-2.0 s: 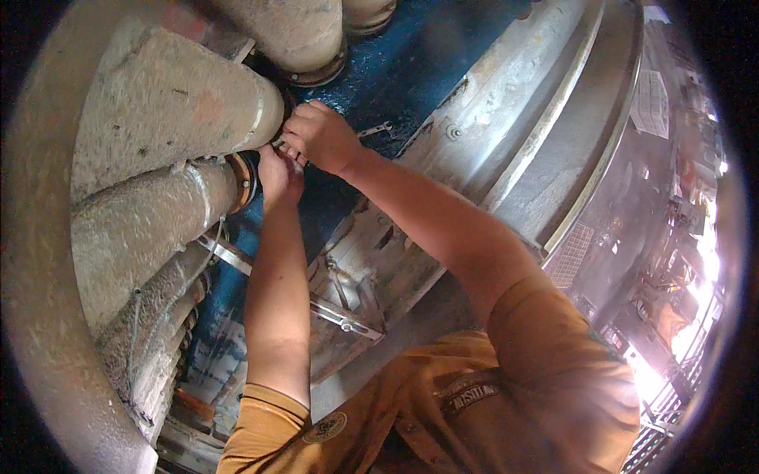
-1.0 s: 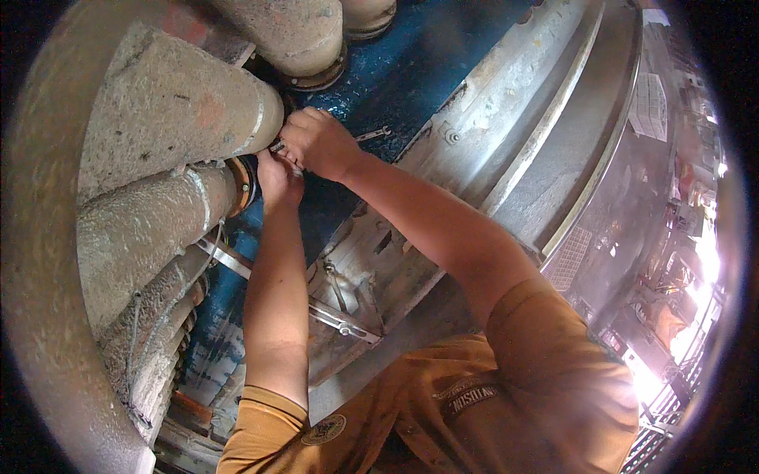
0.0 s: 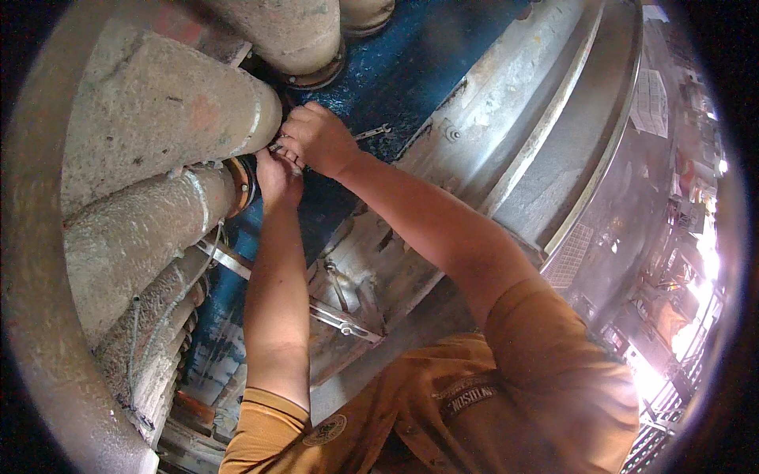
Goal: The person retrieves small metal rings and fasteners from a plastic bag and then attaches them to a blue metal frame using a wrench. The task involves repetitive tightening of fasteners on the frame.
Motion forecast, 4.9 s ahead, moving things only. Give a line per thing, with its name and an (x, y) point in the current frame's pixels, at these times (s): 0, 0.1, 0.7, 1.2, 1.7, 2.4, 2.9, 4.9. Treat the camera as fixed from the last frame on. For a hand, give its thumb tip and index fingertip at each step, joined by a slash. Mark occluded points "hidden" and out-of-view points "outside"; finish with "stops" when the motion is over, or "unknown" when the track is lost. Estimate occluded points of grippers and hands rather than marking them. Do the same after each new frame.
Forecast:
left hand: (256, 138)/(281, 130) (254, 136)/(280, 127) (254, 138)/(279, 130) (257, 136)/(280, 127) (261, 142)/(281, 130) (257, 138)/(279, 129) (259, 137)/(280, 124) (368, 185)/(365, 182)
right hand: (286, 146)/(290, 134) (286, 148)/(290, 138) (284, 143)/(291, 138) (287, 147)/(291, 137) (286, 139)/(290, 135) (286, 147)/(288, 139) (286, 143)/(292, 136) (500, 218)/(496, 207)

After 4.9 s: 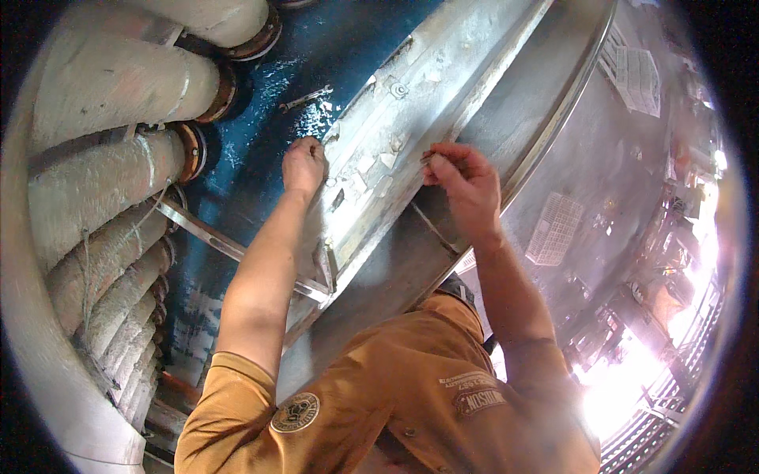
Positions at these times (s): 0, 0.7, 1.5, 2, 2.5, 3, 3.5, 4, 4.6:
small metal bolt: (427, 155) (364, 212) (348, 260) (345, 266) (341, 269) (337, 266) (327, 254) (294, 221) (261, 191)
small silver wrench: hidden hidden hidden hidden hidden hidden (331, 299) (298, 271) hidden
left hand: (319, 147)/(317, 144) (356, 233)/(356, 235) (341, 264)/(345, 259) (339, 272)/(340, 266) (340, 279)/(336, 272) (324, 272)/(327, 265) (315, 261)/(326, 258) (293, 227)/(303, 228) (246, 194)/(257, 183)
right hand: (436, 160)/(432, 149) (375, 219)/(373, 208) (356, 261)/(353, 251) (356, 269)/(354, 259) (351, 273)/(350, 263) (347, 274)/(341, 260) (339, 266)/(330, 250) (311, 229)/(300, 214) (267, 190)/(261, 184)

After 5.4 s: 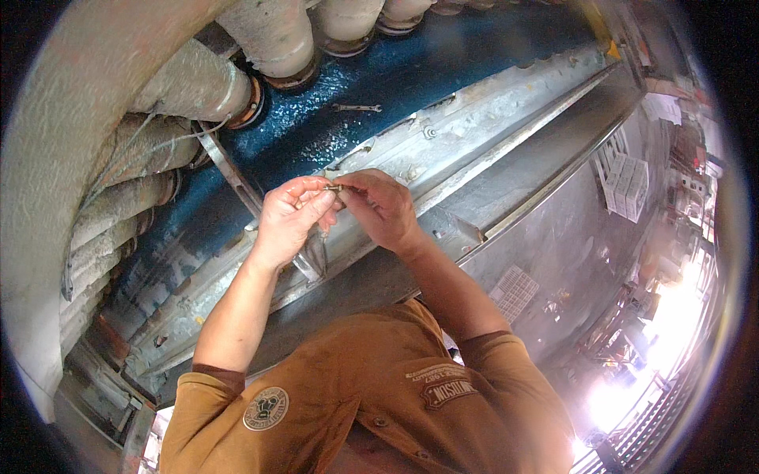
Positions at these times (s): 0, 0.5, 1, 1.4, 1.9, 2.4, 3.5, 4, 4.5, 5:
small metal bolt: (333, 187) (335, 197) (331, 194) (331, 192) (318, 165) (299, 82) hidden hidden hidden hidden
small silver wrench: hidden hidden hidden hidden (293, 209) hidden (289, 117) stops
left hand: (329, 195)/(334, 188) (330, 201)/(325, 194) (325, 200)/(320, 194) (321, 188)/(326, 189) (311, 166)/(320, 175) (280, 88)/(292, 92) (282, 84)/(290, 89) stops
right hand: (346, 195)/(341, 182) (350, 207)/(348, 192) (344, 208)/(345, 193) (345, 204)/(344, 191) (325, 170)/(322, 158) (307, 83)/(306, 83) (301, 89)/(303, 87) stops

